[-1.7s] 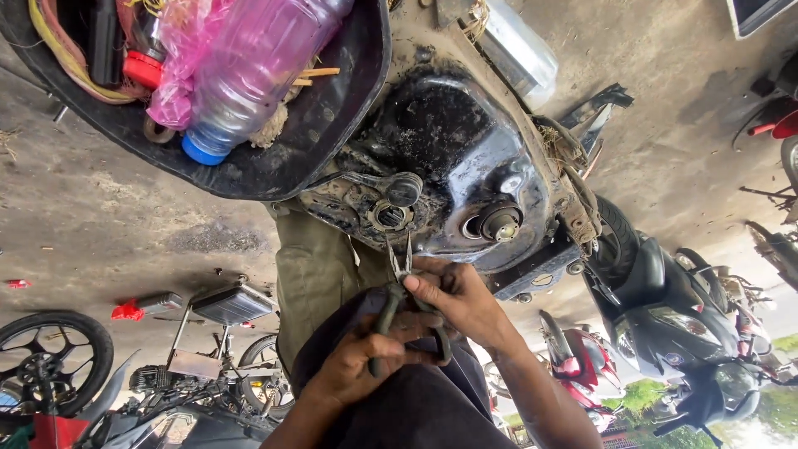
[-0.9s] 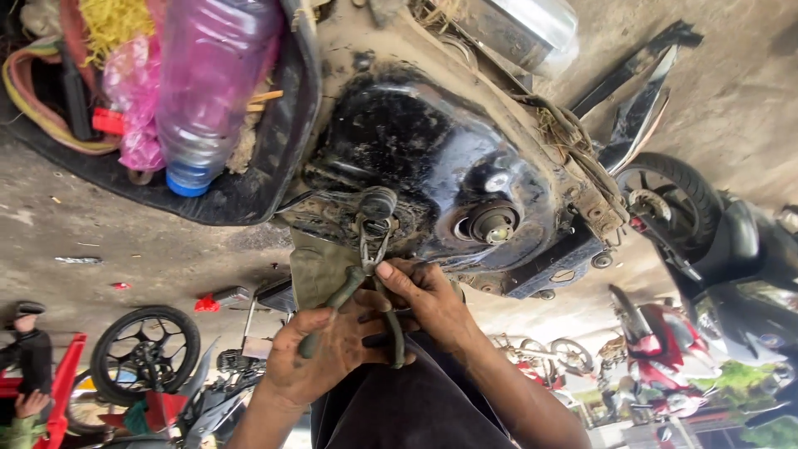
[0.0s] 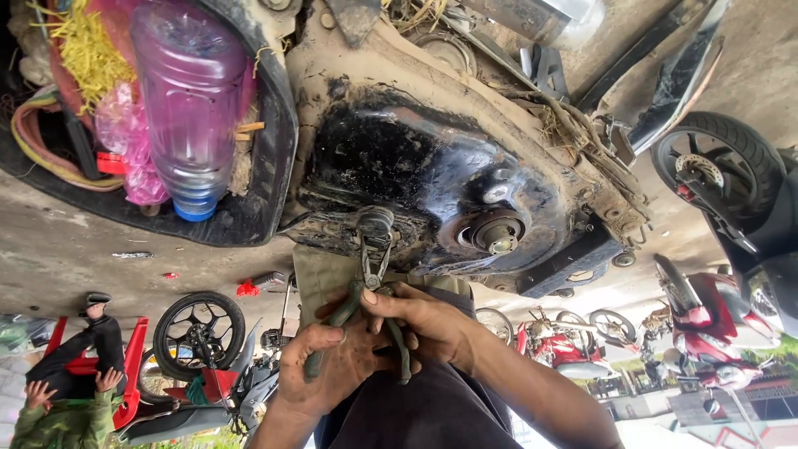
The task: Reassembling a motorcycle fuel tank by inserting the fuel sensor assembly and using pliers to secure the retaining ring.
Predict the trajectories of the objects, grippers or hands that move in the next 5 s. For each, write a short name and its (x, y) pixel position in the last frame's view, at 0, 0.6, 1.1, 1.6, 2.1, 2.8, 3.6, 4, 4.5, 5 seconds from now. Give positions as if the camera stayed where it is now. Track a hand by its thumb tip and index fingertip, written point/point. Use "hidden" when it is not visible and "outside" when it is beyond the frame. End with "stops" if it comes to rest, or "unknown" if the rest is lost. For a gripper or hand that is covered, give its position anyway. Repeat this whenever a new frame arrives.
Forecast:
green-handled pliers: (369, 301) (370, 292) (366, 299) (380, 318) (371, 342) (348, 317) (368, 299) (362, 295) (347, 304) (136, 358)
left hand: (338, 328)/(374, 300) (344, 322)/(387, 285) (322, 349)/(316, 319) (346, 364)/(356, 360) (343, 389)/(369, 357) (317, 346)/(355, 307) (332, 324)/(371, 312) (336, 317)/(365, 309) (333, 323)/(353, 314) (196, 363)/(151, 345)
right hand: (368, 298)/(389, 299) (356, 305)/(350, 318) (365, 301)/(344, 292) (394, 310)/(362, 296) (374, 334)/(329, 307) (348, 311)/(324, 279) (362, 294)/(325, 279) (354, 295)/(313, 262) (348, 297)/(319, 266) (360, 262)/(367, 236)

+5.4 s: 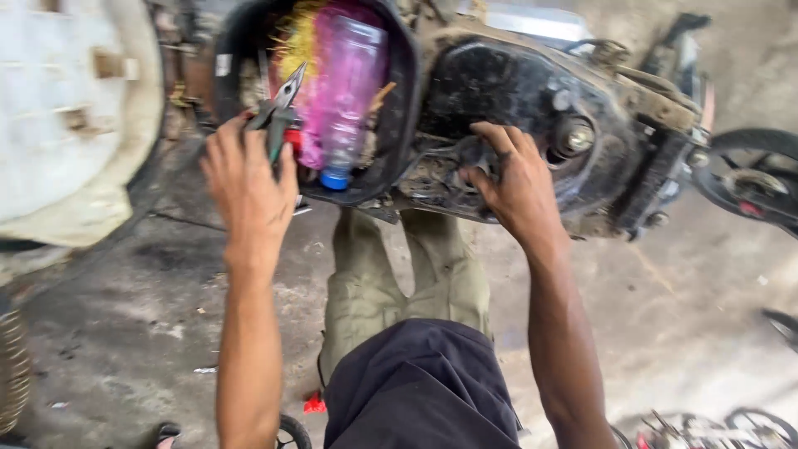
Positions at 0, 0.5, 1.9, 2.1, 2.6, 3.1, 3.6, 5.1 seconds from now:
round black fuel sensor cap with wires: (473, 153) (453, 180) (419, 214) (427, 211) (443, 188) hidden hidden hidden
left hand: (286, 150)/(263, 143) (398, 195)/(395, 151) (431, 224)/(431, 214) (429, 218)/(447, 202) (455, 189)/(452, 182) (464, 160)/(461, 157) (461, 156)/(463, 154) (461, 165)/(458, 160)
right hand: (465, 167)/(472, 130) (456, 202)/(478, 165) (460, 224)/(487, 209) (462, 219)/(484, 204) (470, 190)/(493, 183) (499, 176)/(512, 164) (483, 178)/(495, 164) (480, 173)/(485, 164)

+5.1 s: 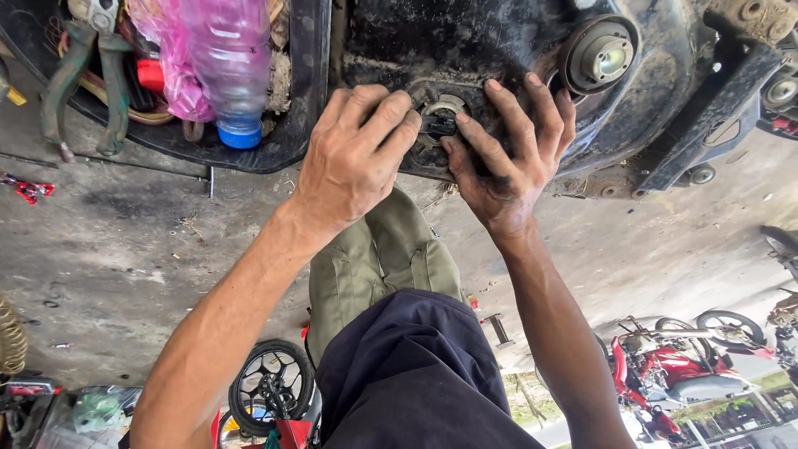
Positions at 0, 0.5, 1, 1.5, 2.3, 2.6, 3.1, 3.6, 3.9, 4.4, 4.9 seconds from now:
left hand: (417, 122)/(411, 114) (411, 121)/(416, 113) (400, 125)/(411, 120) (410, 122)/(418, 129) (415, 123)/(419, 130) (413, 133)/(419, 123) (437, 112)/(441, 107) (464, 100)/(452, 102) (466, 98)/(456, 98) (453, 102)/(448, 102) (457, 97)/(450, 97)
right hand: (447, 132)/(455, 118) (454, 130)/(459, 126) (450, 137)/(461, 126) (455, 137)/(466, 124) (455, 137)/(467, 124) (458, 136)/(464, 121) (461, 133)/(474, 111) (471, 127)/(469, 109) (476, 128)/(468, 108) (474, 126)/(464, 111) (484, 128)/(463, 114)

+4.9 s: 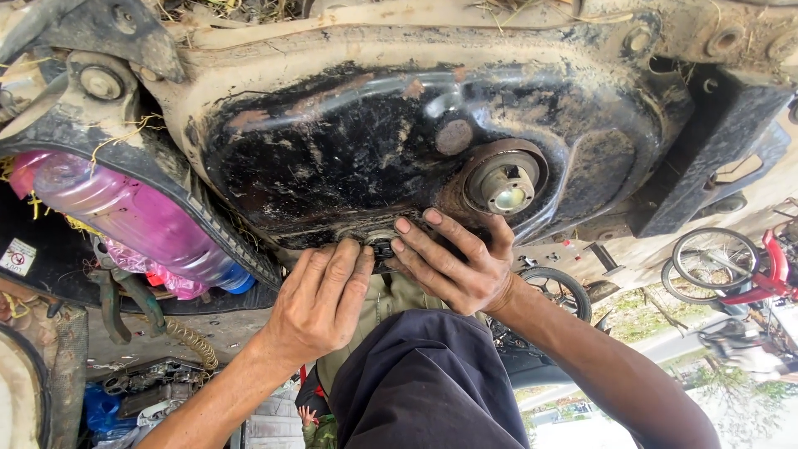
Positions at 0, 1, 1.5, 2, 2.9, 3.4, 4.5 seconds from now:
round black fuel sensor cap with wires: hidden (355, 292) (336, 299) hidden hidden hidden hidden
left hand: (363, 277)/(368, 254) (365, 279)/(360, 253) (337, 283)/(338, 283) (344, 278)/(339, 277) (332, 284)/(344, 281) (341, 257)/(336, 257) (338, 241)/(354, 244)
right hand: (414, 264)/(393, 251) (390, 267)/(392, 251) (373, 280)/(371, 266) (359, 269)/(360, 263) (385, 232)/(414, 244) (394, 281)/(381, 279) (392, 257)/(384, 260)

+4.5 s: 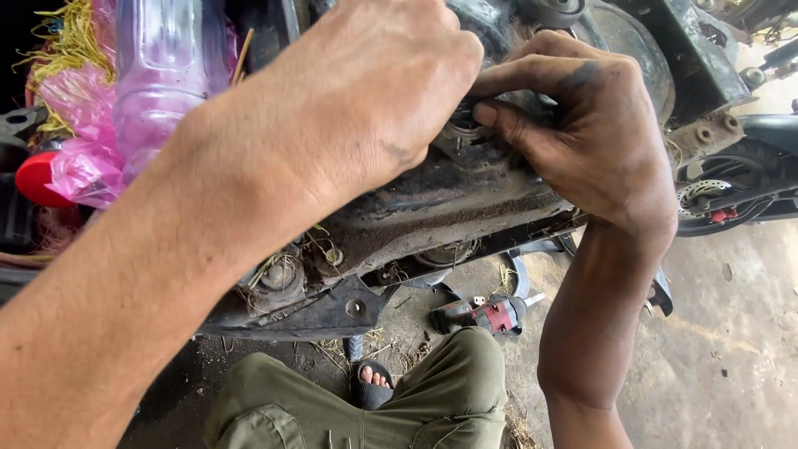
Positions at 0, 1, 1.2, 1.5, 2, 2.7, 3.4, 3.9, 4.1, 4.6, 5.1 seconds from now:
left hand: (392, 101)/(414, 109) (421, 122)/(434, 134) (433, 128)/(446, 138) (423, 124)/(435, 134) (412, 113)/(424, 144) (431, 117)/(436, 132) (444, 159)/(446, 133) (457, 76)/(444, 82) (457, 59)/(445, 71) (424, 119)/(433, 116) (425, 144)/(433, 140)
right hand: (474, 110)/(466, 82) (470, 112)/(479, 92) (472, 112)/(484, 97) (467, 113)/(481, 96) (463, 108)/(477, 99) (475, 110)/(480, 102) (489, 113)/(495, 104) (493, 85)/(491, 90) (491, 91)/(485, 81) (476, 116)/(476, 98) (487, 159)/(476, 139)

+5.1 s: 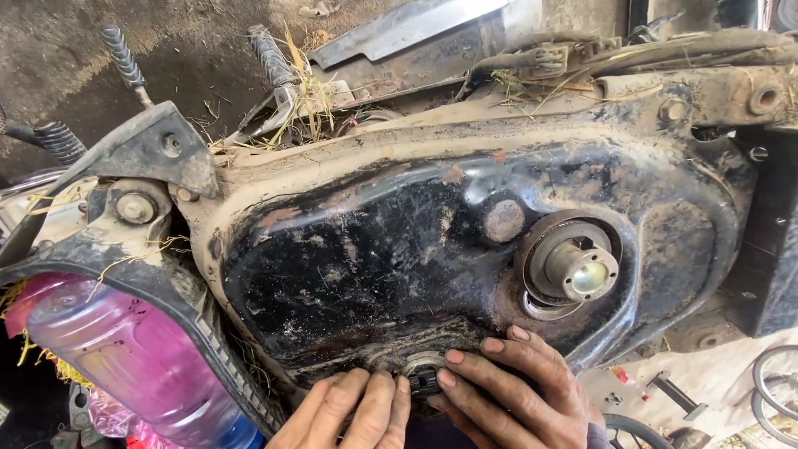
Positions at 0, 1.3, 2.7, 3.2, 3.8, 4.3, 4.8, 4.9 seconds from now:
left hand: (398, 391)/(406, 381) (409, 394)/(403, 392) (406, 392)/(402, 376) (396, 396)/(404, 383) (410, 394)/(407, 382) (399, 387)/(404, 381) (419, 392)/(402, 379) (426, 396)/(405, 385)
right hand: (452, 405)/(448, 378) (451, 405)/(443, 384) (463, 402)/(453, 376) (460, 411)/(445, 389) (468, 418)/(447, 395) (465, 405)/(451, 390) stops

